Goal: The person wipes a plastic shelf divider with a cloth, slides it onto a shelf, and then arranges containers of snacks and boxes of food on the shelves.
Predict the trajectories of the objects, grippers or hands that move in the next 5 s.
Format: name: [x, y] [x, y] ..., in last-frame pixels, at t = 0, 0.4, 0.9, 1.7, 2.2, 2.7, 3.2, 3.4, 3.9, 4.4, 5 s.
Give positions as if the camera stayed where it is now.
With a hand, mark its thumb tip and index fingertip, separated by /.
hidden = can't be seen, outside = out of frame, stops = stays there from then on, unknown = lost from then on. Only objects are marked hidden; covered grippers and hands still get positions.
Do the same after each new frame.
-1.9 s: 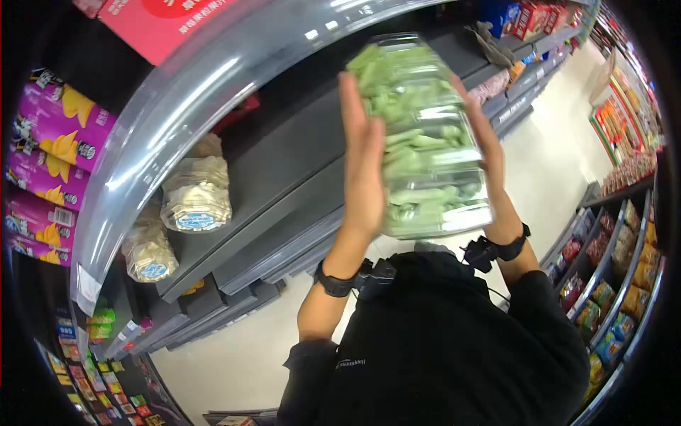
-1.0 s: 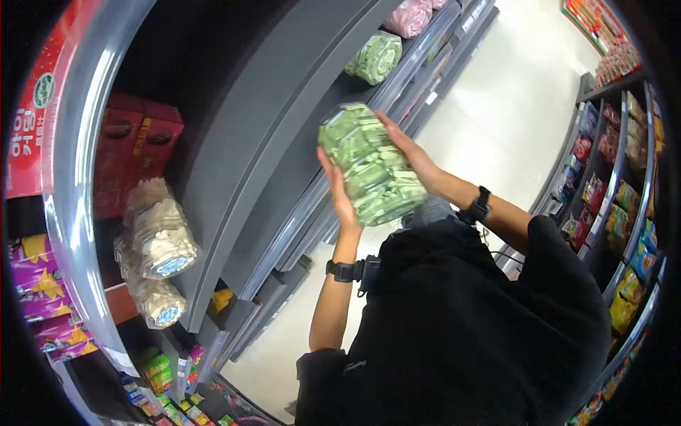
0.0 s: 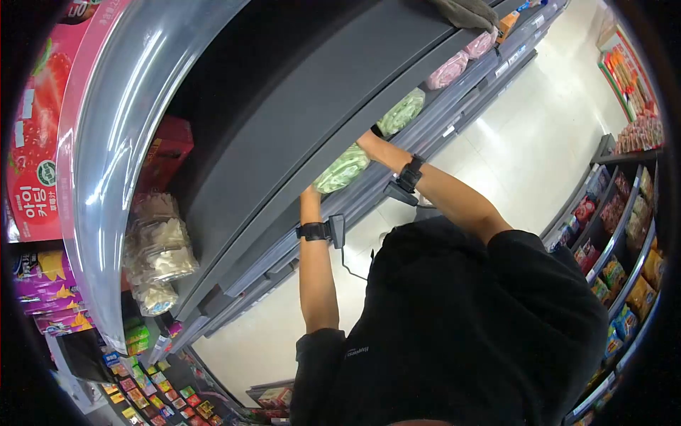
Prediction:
stack of clear tubs of white snacks: [162, 240] [162, 240] [162, 240] [162, 240] [162, 240] [173, 251] [174, 316] [209, 332] [262, 299] [292, 219] [300, 203]
left hand: [291, 153]/[304, 143] [298, 155]/[307, 145] [298, 154]/[302, 147] [316, 182]/[319, 173] [167, 318]/[163, 305] [138, 255]/[144, 236] [167, 338]/[157, 314] [216, 355]/[203, 340] [261, 324]/[248, 312] [250, 225]/[256, 210] [260, 204]/[267, 191]
right hand: [339, 118]/[332, 116] [342, 120]/[336, 115] [338, 125]/[334, 119] [335, 161]/[327, 148] [189, 295]/[167, 263] [152, 221]/[158, 199] [166, 310]/[158, 272] [201, 333]/[184, 300] [254, 295]/[240, 271] [284, 195]/[283, 189] [288, 172]/[289, 163]

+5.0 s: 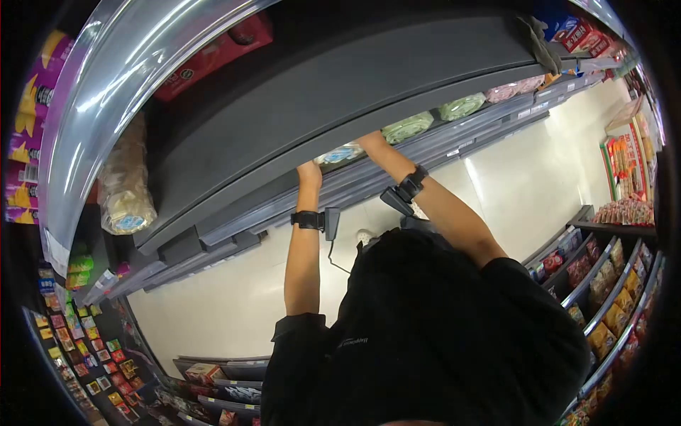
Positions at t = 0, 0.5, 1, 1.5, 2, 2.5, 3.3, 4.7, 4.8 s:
stack of clear tubs of white snacks: [127, 186] [127, 186] [127, 186] [127, 186] [127, 186] [141, 183] [137, 209] [129, 216] [132, 212]
left hand: [297, 140]/[305, 131] [304, 147]/[313, 138] [274, 235]/[282, 226] [158, 291]/[156, 276] [98, 228]/[101, 208] [103, 152]/[111, 134] [103, 179]/[112, 158] [133, 242]/[103, 214] [131, 242]/[102, 213]
right hand: [345, 116]/[344, 110] [355, 135]/[354, 133] [328, 195]/[317, 178] [230, 253]/[208, 239] [125, 201]/[132, 175] [123, 221]/[142, 185] [124, 243]/[135, 205] [115, 214]/[124, 178] [115, 187]/[127, 155]

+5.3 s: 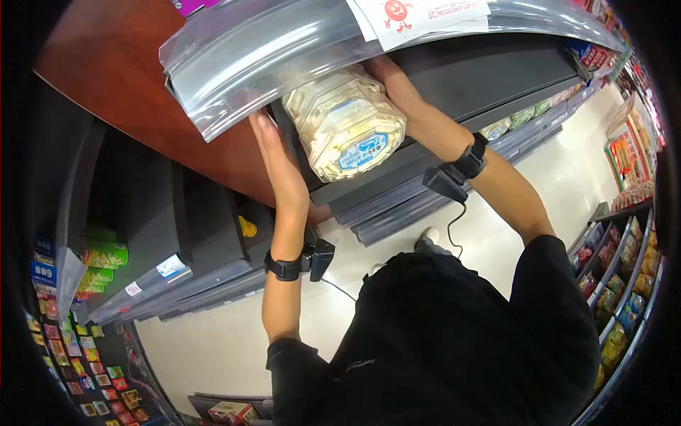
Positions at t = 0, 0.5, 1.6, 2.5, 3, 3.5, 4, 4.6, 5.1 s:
stack of clear tubs of white snacks: [346, 125] [350, 131] [355, 129] [345, 123] [337, 122] [339, 115] [415, 124] [511, 218] [458, 187]
left hand: [260, 122]/[256, 95] [307, 102]/[289, 77] [258, 132]/[253, 106] [282, 100]/[290, 79] [274, 102]/[282, 84] [275, 93]/[285, 76] [376, 131]/[360, 90] [507, 227]/[494, 180] [439, 188]/[433, 165]
right hand: [370, 45]/[343, 49] [365, 44]/[337, 58] [455, 81]/[432, 64] [363, 62]/[343, 61] [352, 59]/[345, 54] [353, 57]/[330, 55] [463, 93]/[433, 72] [551, 228]/[538, 199] [483, 184]/[471, 168]

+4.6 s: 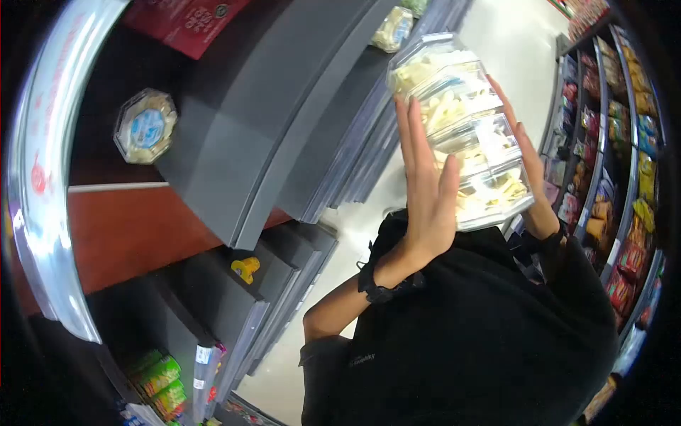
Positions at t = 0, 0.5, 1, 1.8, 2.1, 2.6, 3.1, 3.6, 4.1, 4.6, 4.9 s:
stack of clear tubs of white snacks: [463, 133] [385, 125] [361, 98] [361, 87] [363, 84] [363, 68] stops
single clear tub of white snacks: [146, 126] [146, 126] [146, 126] [146, 126] hidden hidden hidden [316, 256] [305, 145] [314, 139] [314, 134]
left hand: [459, 158]/[410, 104] [360, 144]/[343, 118] [313, 106]/[323, 96] [332, 89]/[331, 88] [320, 102]/[314, 105] [248, 265]/[255, 221] [142, 167]/[135, 159] [340, 271]/[279, 267] [312, 158]/[287, 153] [317, 152]/[291, 153] [308, 155]/[298, 154]
right hand: [524, 120]/[488, 86] [412, 102]/[393, 89] [352, 56]/[340, 59] [353, 47]/[348, 52] [366, 49]/[362, 46] [306, 106]/[267, 89] [114, 127]/[117, 93] [351, 237]/[317, 217] [337, 139]/[312, 112] [349, 134]/[328, 98] [355, 136]/[335, 95]

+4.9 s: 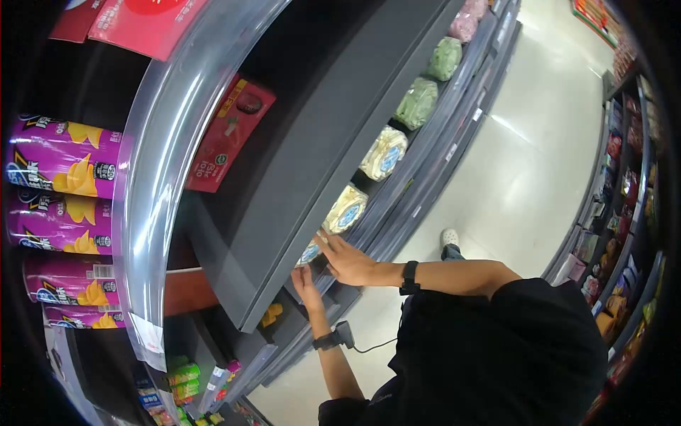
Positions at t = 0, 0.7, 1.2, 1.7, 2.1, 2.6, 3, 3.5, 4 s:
gray cloth: hidden outside outside outside outside outside outside [530, 41] [511, 30]
left hand: [304, 267]/[299, 262] [308, 270]/[298, 262] [362, 265]/[354, 256] [502, 13]/[499, 1] outside outside outside [501, 9]/[505, 20] [492, 11]/[495, 22]
right hand: [334, 265]/[318, 234] [484, 264]/[484, 249] [553, 216]/[547, 206] [540, 134]/[527, 127] [549, 118]/[545, 117] [551, 76]/[545, 76] [567, 39]/[563, 39] [546, 13]/[541, 13] outside

